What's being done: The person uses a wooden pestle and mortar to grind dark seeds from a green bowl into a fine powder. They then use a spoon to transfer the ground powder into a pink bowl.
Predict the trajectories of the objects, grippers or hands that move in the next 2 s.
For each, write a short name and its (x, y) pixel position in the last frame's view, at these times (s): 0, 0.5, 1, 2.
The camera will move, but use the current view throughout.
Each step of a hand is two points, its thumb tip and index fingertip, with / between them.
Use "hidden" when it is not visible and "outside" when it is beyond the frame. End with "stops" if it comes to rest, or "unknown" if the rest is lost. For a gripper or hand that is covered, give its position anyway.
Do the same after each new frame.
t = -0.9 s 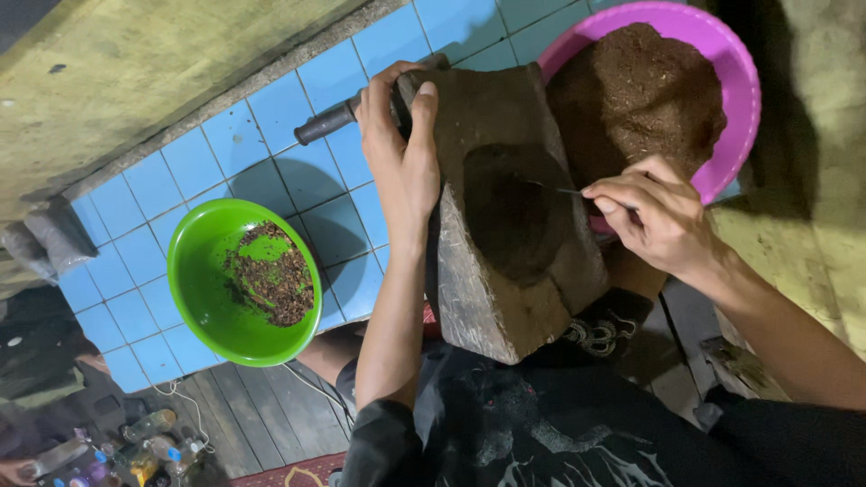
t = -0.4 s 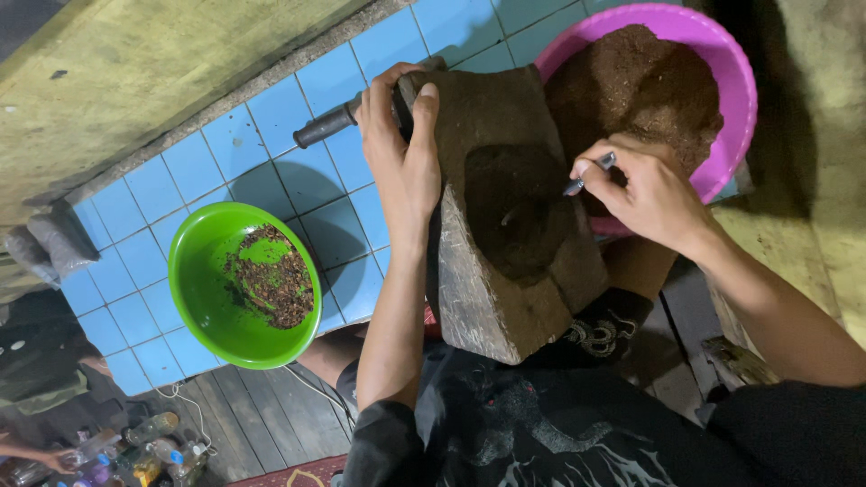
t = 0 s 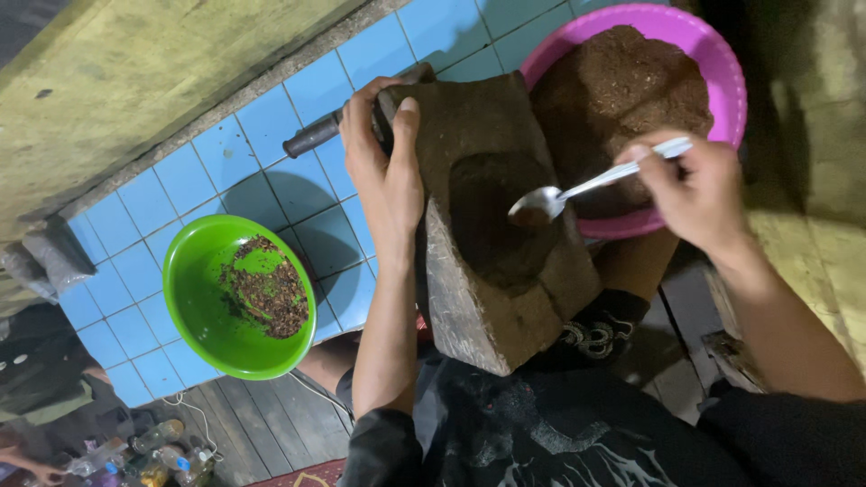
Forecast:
metal spoon: (595, 181) (691, 117) (545, 269) (545, 201)
right hand: (635, 155)/(626, 155) (712, 145)/(717, 144) (581, 304)/(571, 282) (565, 208)/(560, 195)

